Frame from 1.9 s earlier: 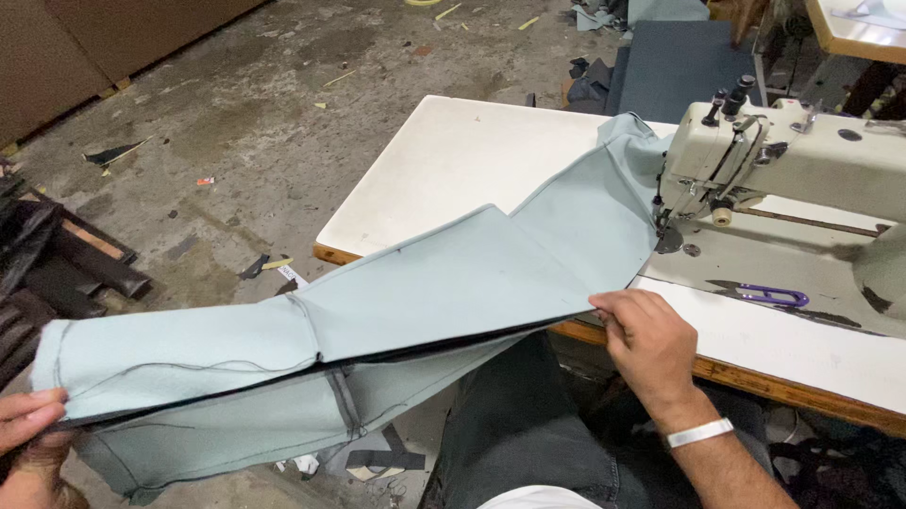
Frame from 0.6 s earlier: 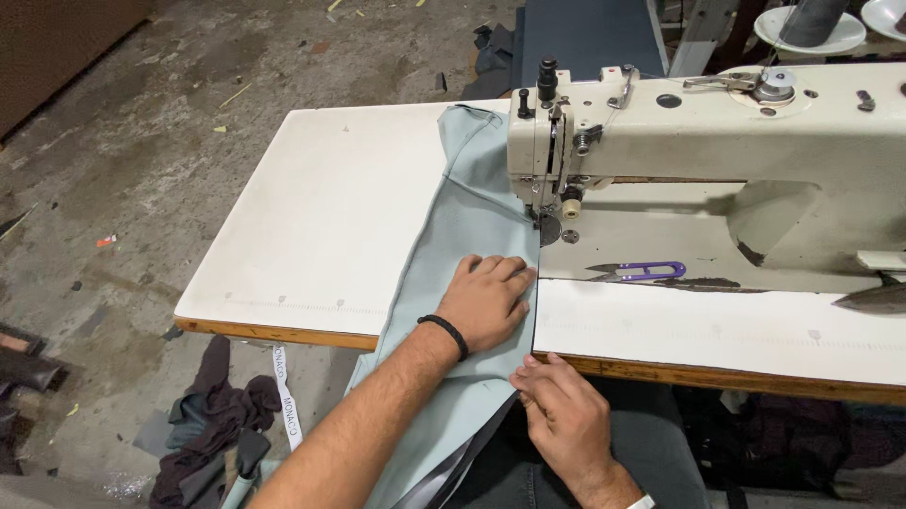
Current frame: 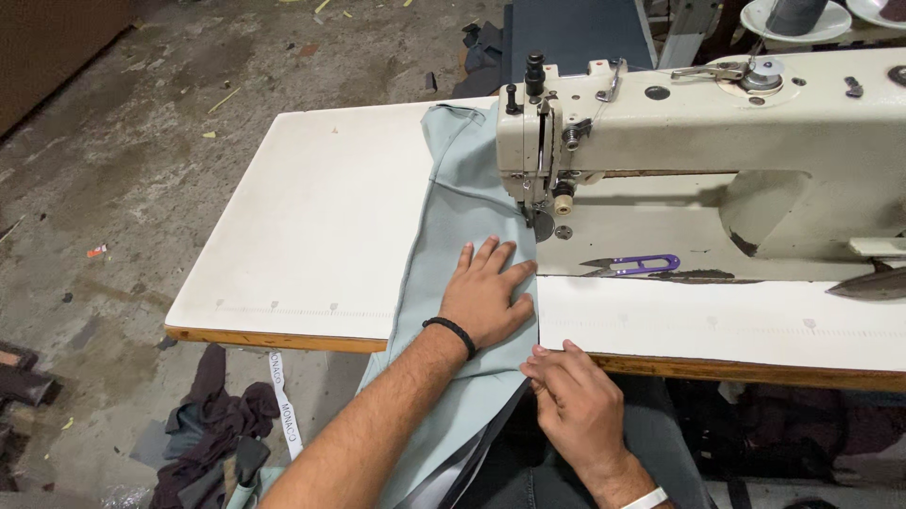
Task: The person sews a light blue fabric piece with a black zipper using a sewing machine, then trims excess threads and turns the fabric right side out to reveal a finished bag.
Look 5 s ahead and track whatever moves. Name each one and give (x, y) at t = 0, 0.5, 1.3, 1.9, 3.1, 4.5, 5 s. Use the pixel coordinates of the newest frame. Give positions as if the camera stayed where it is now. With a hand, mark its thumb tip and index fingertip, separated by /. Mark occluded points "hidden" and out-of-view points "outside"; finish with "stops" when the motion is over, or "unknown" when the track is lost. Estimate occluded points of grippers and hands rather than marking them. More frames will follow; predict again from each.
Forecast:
light blue fabric piece with black zipper: (456, 300) (460, 290) (457, 258) (441, 256) (384, 312) (345, 296) (341, 316)
left hand: (525, 300)/(530, 264) (530, 266)/(534, 235) (530, 259)/(532, 236) (519, 279)/(515, 255) outside/(264, 503) outside outside
right hand: (533, 375)/(527, 369) (541, 335)/(532, 328) (534, 279)/(532, 274) (532, 251)/(527, 245) outside/(308, 496) (392, 340)/(395, 324) (449, 303)/(449, 279)

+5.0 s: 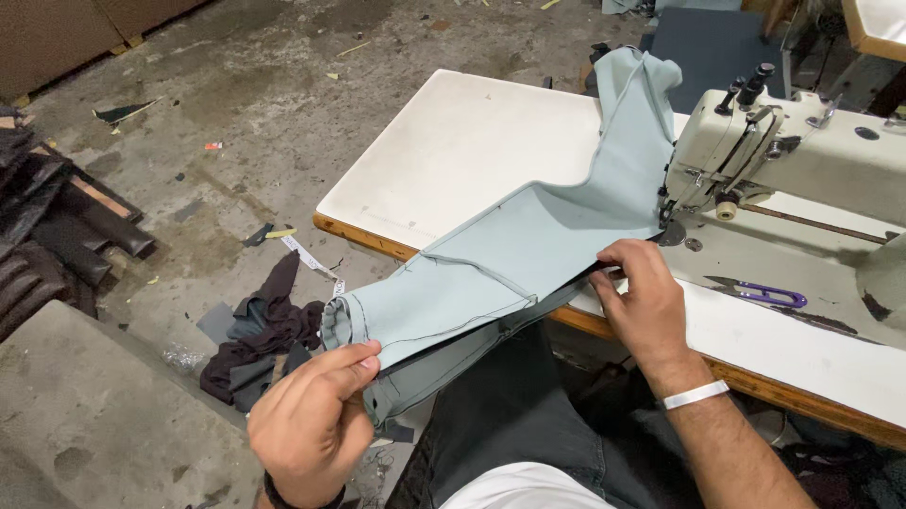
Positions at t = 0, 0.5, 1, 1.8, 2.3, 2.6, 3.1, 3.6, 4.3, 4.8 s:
light blue fabric piece with black zipper: (531, 247) (537, 249) (534, 251) (530, 242) (539, 241) (563, 259) (603, 264) (615, 267) (613, 259) (600, 254)
left hand: (354, 378)/(361, 368) (354, 373)/(361, 362) (345, 356)/(354, 348) (327, 302)/(336, 290) (332, 303)/(341, 297) (400, 419)/(412, 418) (683, 324)/(690, 305) (642, 331)/(654, 299) (651, 291)/(656, 262) (655, 264)/(651, 224)
right hand: (596, 277)/(605, 255) (585, 293)/(582, 259) (586, 278)/(585, 249) (567, 265)/(569, 245) (583, 258)/(568, 251) (634, 311)/(628, 305) (654, 366)/(649, 356) (656, 363)/(657, 357) (661, 314)/(658, 309) (672, 283)/(664, 280)

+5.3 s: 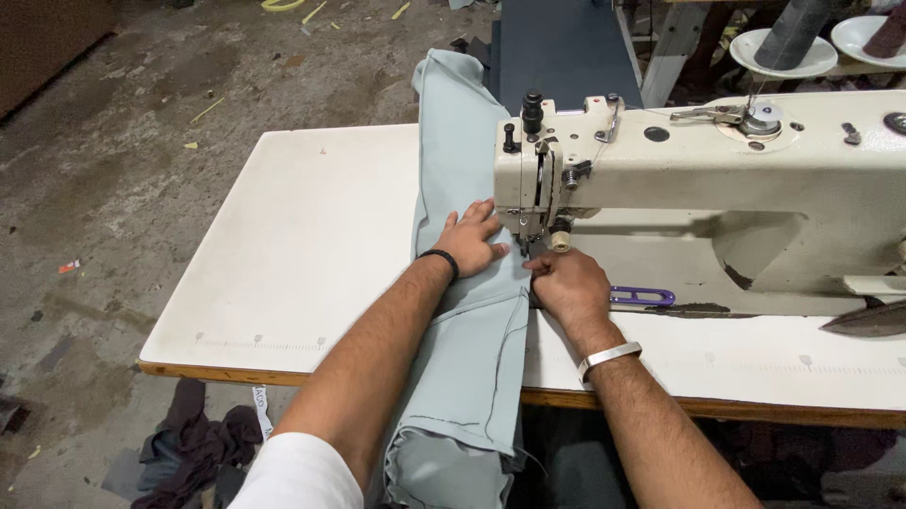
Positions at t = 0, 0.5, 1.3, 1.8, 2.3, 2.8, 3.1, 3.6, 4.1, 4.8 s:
light blue fabric piece with black zipper: (467, 276) (464, 285) (468, 301) (461, 288) (476, 280) (474, 287) (476, 284) (470, 267) (465, 254) (459, 223)
left hand: (504, 251)/(501, 222) outside/(493, 422) (475, 506)/(467, 440) (372, 467)/(399, 443) (507, 357)/(512, 323) (494, 357)/(502, 357) (496, 364)/(529, 347) (500, 331)/(529, 318) (504, 301)/(520, 291) (509, 255)/(511, 244)
right hand: (541, 278)/(526, 269) (573, 379)/(546, 401) (528, 484)/(518, 491) (484, 481)/(483, 495) (508, 488)/(509, 499) (529, 496)/(534, 508) (530, 495)/(544, 456) (529, 459)/(530, 420) (522, 404)/(524, 369) (528, 337)/(530, 310)

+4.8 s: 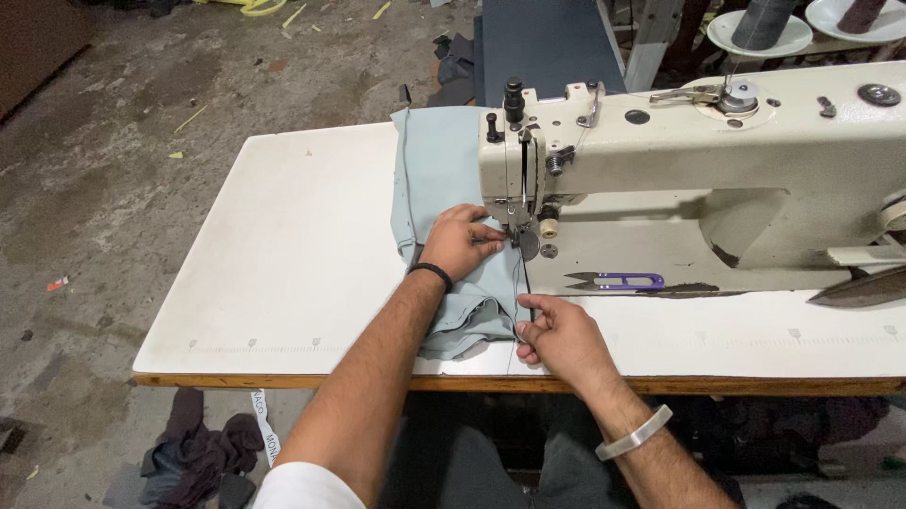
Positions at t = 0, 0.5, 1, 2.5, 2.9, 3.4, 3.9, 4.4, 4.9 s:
light blue fabric piece with black zipper: (446, 219) (445, 216) (449, 218) (446, 219) (445, 213) (441, 205) (440, 190) (436, 182) (384, 196)
left hand: (498, 248)/(499, 237) (512, 287)/(504, 284) (499, 318)/(506, 310) (499, 315)/(505, 309) (500, 311)/(506, 298) (500, 282)/(506, 274) (504, 258)/(505, 246) (478, 216)/(479, 187) (423, 223)/(417, 203)
right hand: (520, 327)/(521, 301) (516, 304)/(512, 282) (526, 314)/(526, 298) (524, 338)/(522, 313) (524, 340)/(522, 303) (510, 326)/(519, 286) (515, 311)/(518, 274) (525, 310)/(521, 290) (524, 313)/(517, 293)

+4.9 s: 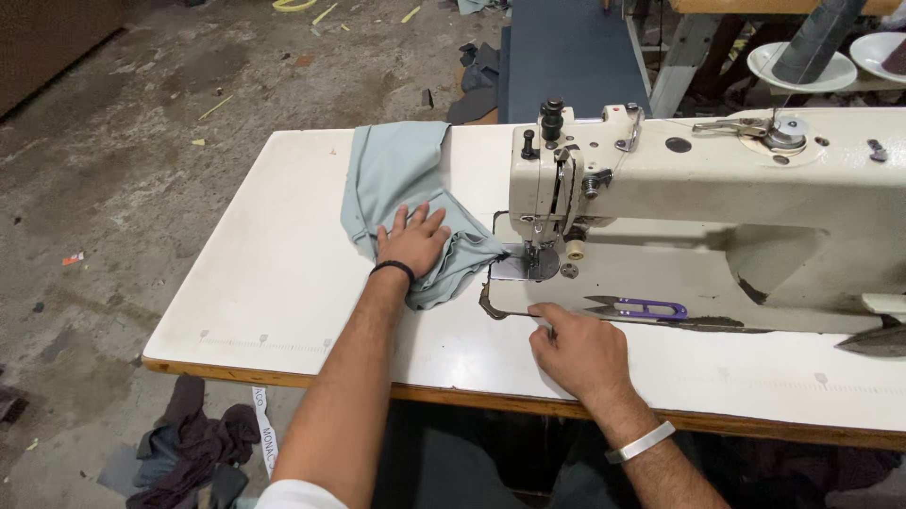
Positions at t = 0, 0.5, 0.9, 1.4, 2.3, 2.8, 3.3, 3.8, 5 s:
light blue fabric piece with black zipper: (408, 201) (403, 245) (416, 242) (431, 244) (423, 233) (423, 227) (426, 228) (428, 224) (419, 228)
left hand: (444, 231)/(439, 210) (498, 329)/(465, 316) (529, 298)/(514, 276) (537, 297)/(533, 277) (521, 267)/(517, 263) (532, 252)/(518, 238) (533, 320)/(532, 293) (528, 306)/(534, 296) (517, 308)/(527, 301)
right hand: (541, 333)/(536, 311) (533, 323)/(535, 314) (540, 304)/(546, 303) (544, 311)/(540, 299) (538, 306)/(533, 286) (542, 300)/(540, 273) (582, 332)/(579, 320) (815, 341)/(905, 307) (813, 341)/(869, 316)

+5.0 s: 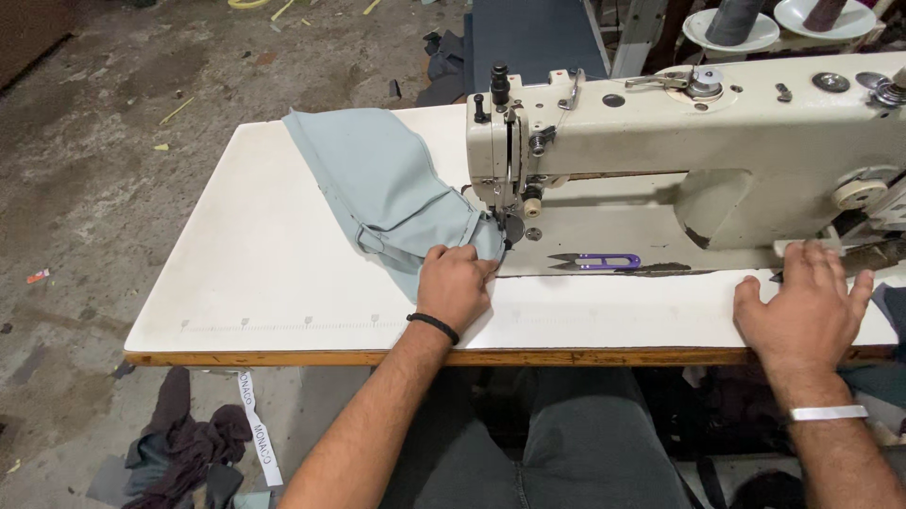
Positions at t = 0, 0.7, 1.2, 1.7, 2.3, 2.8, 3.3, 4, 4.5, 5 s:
light blue fabric piece with black zipper: (389, 205) (372, 218) (340, 237) (314, 253) (323, 246) (305, 252) (270, 223) (339, 217) (334, 221) (346, 238)
purple thread snips: (597, 260) (520, 279) (455, 298) (509, 265) (487, 272) stops
left hand: (488, 274)/(497, 267) (437, 311)/(442, 302) (390, 341)/(394, 339) (343, 382)/(345, 380) (344, 274)/(342, 249) (124, 412)/(164, 388) (173, 52)/(170, 50) (352, 325)/(353, 288) (369, 303)/(365, 291) (331, 327)/(346, 304)
right hand: (752, 280)/(797, 253) (522, 284)/(513, 293) (470, 296)/(461, 315) (522, 277)/(530, 255) (469, 285)/(467, 263) (398, 235)/(370, 192) (339, 228)/(340, 230) (385, 171)/(379, 183) (399, 308)/(397, 253) (408, 323)/(411, 302)

